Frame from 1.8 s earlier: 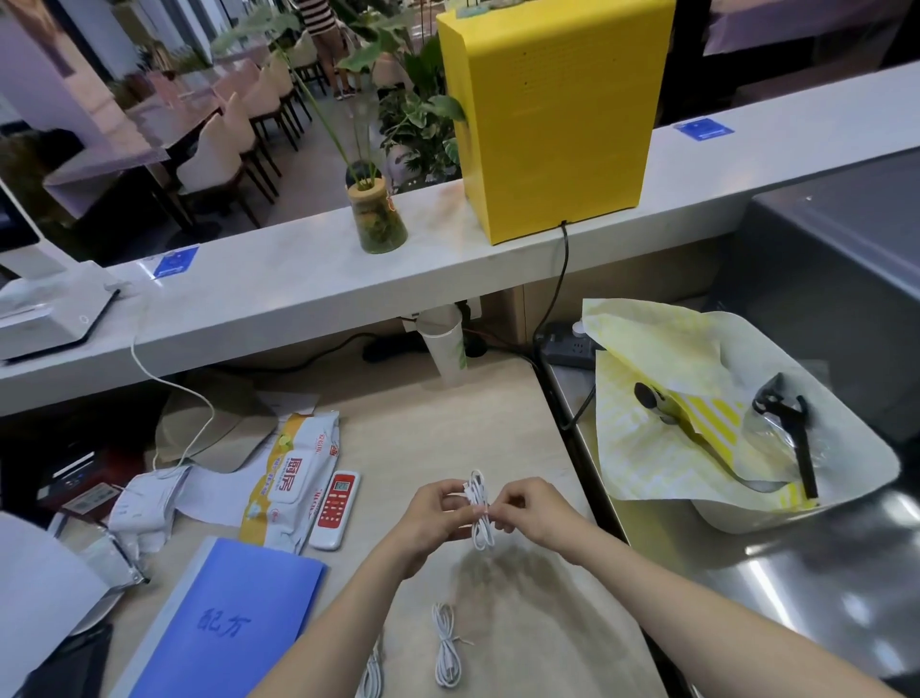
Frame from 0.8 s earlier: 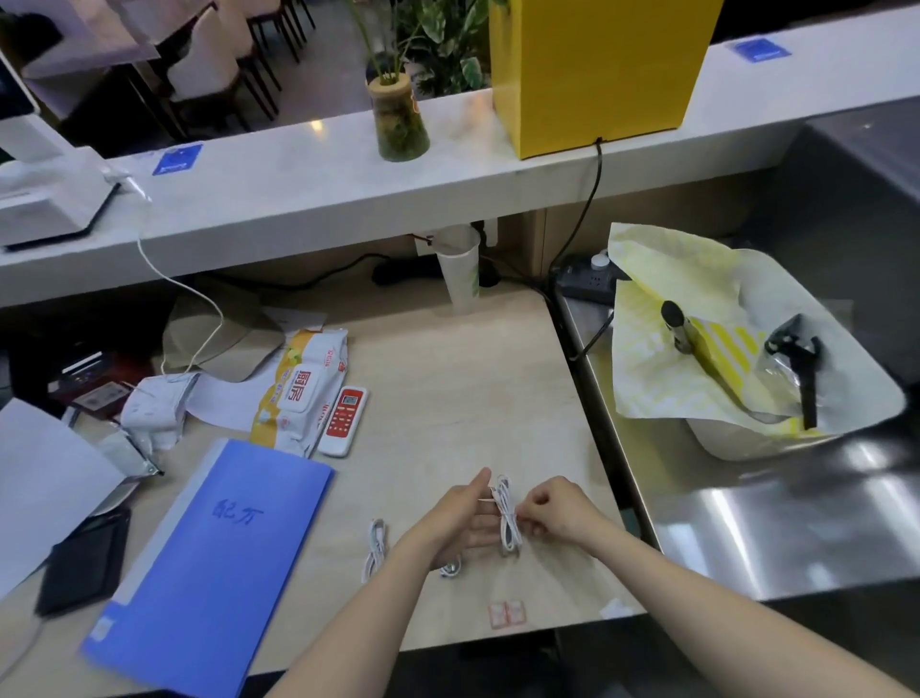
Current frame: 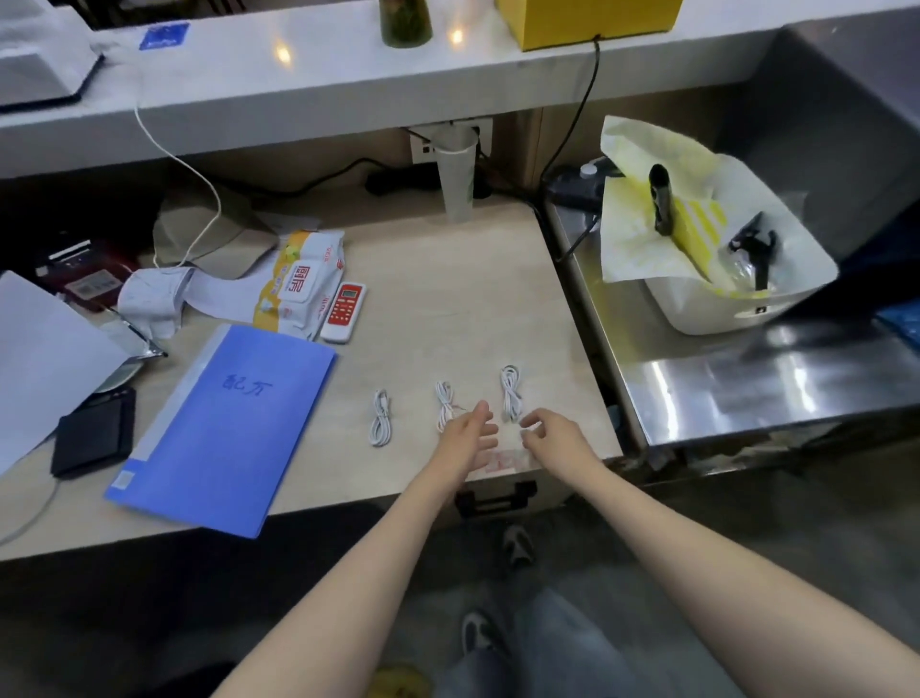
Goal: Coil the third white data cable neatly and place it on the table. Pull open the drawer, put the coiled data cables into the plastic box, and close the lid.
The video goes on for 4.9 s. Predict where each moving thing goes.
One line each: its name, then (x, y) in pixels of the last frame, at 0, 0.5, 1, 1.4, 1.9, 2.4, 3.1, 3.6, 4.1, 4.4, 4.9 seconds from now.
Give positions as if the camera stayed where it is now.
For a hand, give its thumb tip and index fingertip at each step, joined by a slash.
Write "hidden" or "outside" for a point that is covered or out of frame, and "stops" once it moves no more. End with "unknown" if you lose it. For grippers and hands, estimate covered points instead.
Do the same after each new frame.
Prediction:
coiled white data cable: (379, 417) (379, 417) (379, 417) (379, 417) (379, 417) (379, 417) (379, 417) (379, 417) (379, 417) (379, 417) (397, 401)
wooden drawer with black handle: (496, 507) (496, 507) (495, 513) (494, 512) (507, 562) (526, 667) outside (524, 593) stops
left hand: (483, 404)/(494, 417) (466, 517)/(486, 531) (487, 521)/(482, 510) (490, 520)/(485, 507) (498, 578)/(493, 568) (517, 692)/(515, 683) outside (492, 692)/(495, 668) (403, 521)/(401, 488) (379, 427)/(364, 416) (395, 412)/(382, 400)
right hand: (522, 431)/(521, 428) (508, 542)/(506, 546) (511, 531)/(513, 513) (509, 537)/(508, 517) (518, 553)/(524, 575) (545, 655)/(553, 677) outside (551, 686)/outside (479, 508)/(487, 480) (473, 451)/(479, 442) (484, 418)/(489, 417)

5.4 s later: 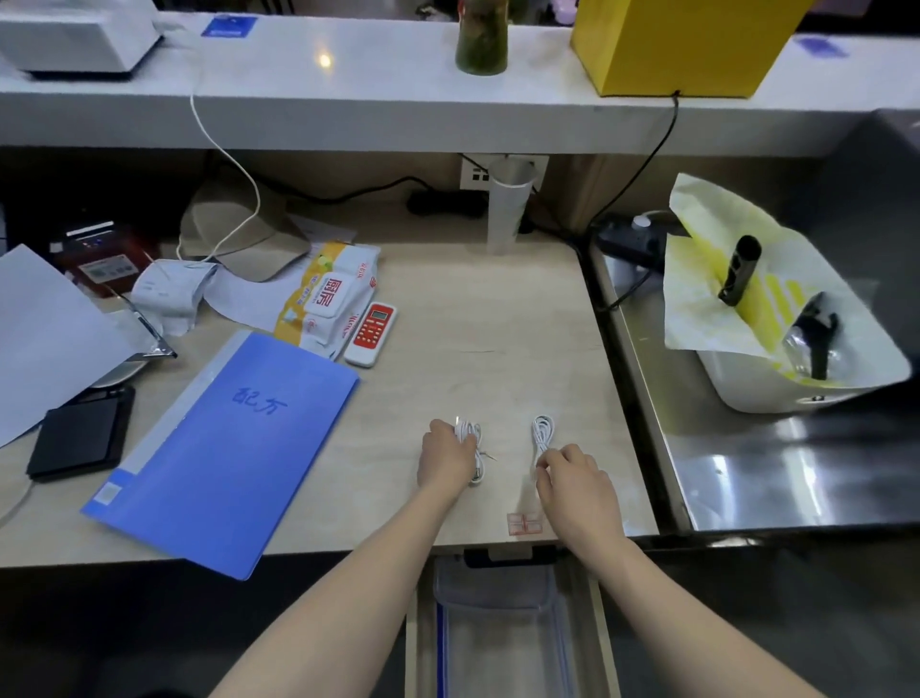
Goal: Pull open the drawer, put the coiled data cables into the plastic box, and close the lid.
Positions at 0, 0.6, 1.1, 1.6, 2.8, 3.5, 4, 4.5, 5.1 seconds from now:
coiled white data cable: (542, 439) (541, 434) (512, 453) (516, 582) (514, 661) (521, 668) (534, 689) stops
coiled white data cable: (460, 433) (464, 441) (462, 457) (479, 601) (487, 678) (483, 671) (483, 682) stops
coiled white data cable: (476, 453) (477, 443) (476, 459) (498, 603) (502, 690) stops
left hand: (469, 434)/(449, 438) (475, 458)/(458, 446) (478, 469)/(459, 457) (512, 617)/(487, 596) (485, 676)/(496, 682) outside/(472, 668) (477, 629)/(466, 610) (468, 603)/(442, 568) (463, 621)/(436, 577)
right hand: (544, 463)/(543, 461) (531, 439)/(557, 426) (504, 466)/(519, 449) (514, 614)/(526, 584) (516, 681)/(519, 661) outside/(533, 656) (553, 626)/(560, 594) (539, 599)/(555, 574) (542, 609)/(568, 586)

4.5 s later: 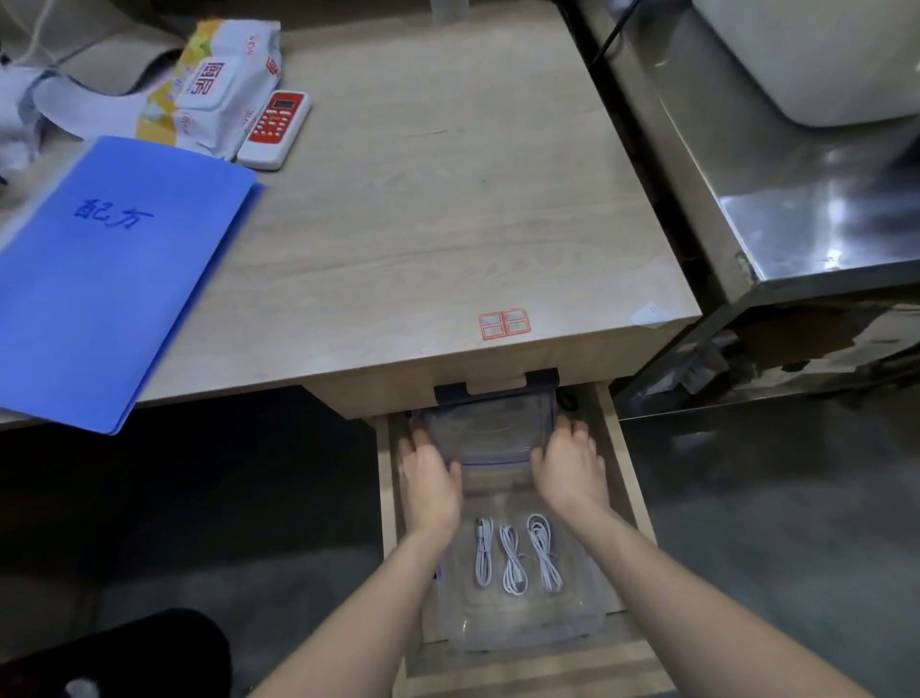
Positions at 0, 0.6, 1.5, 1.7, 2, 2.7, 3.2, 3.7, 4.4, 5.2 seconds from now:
clear plastic lid with blue trim: (489, 430) (494, 442) (506, 522) (508, 524) (511, 522) (514, 514) stops
clear plastic box with blue latches: (515, 544) (515, 544) (515, 544) (515, 544) (515, 544) (515, 544) (514, 524) (512, 524) (515, 528) (519, 531)
left hand: (452, 461)/(416, 426) (447, 480)/(408, 436) (466, 632)/(434, 583) (463, 622)/(438, 585) (466, 608)/(440, 579) (459, 598)/(448, 574) (469, 531)/(423, 514) (477, 534)/(423, 509) (451, 529)/(439, 511) (452, 525)/(437, 511)
right hand: (542, 447)/(560, 420) (547, 457)/(578, 431) (592, 594)/(603, 562) (592, 600)/(605, 564) (591, 598)/(607, 565) (586, 576)/(605, 551) (561, 536)/(603, 507) (553, 527)/(586, 494) (552, 538)/(584, 500) (574, 528)/(591, 499)

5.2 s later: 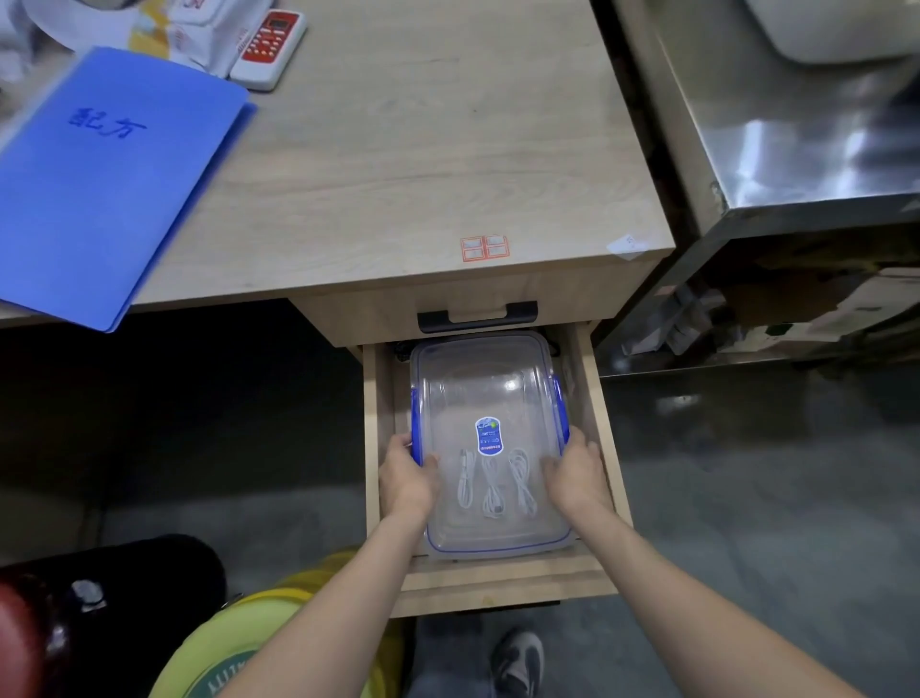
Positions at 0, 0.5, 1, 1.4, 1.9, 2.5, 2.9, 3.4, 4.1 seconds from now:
wooden drawer with black handle: (503, 590) (503, 590) (503, 590) (503, 590) (506, 554) (493, 445) (483, 395) (477, 360) (474, 358)
clear plastic lid with blue trim: (489, 440) (489, 439) (489, 442) (490, 449) (490, 423) (479, 355) (479, 355) hidden hidden
clear plastic box with blue latches: (492, 455) (492, 454) (490, 458) (493, 472) (496, 445) (480, 353) (480, 353) hidden hidden
left hand: (431, 451)/(417, 437) (429, 452)/(421, 440) (457, 461)/(417, 421) (501, 619)/(500, 490) (496, 584)/(496, 459) (484, 453)/(453, 436) (451, 405)/(442, 413) (422, 377)/(443, 354) (441, 348)/(440, 348)
right hand: (544, 457)/(563, 433) (559, 453)/(563, 441) (560, 456)/(566, 440) (558, 465)/(566, 436) (557, 458)/(561, 430) (526, 388)/(533, 410) (511, 379)/(517, 409) (504, 378)/(507, 358) (498, 373)/(507, 348)

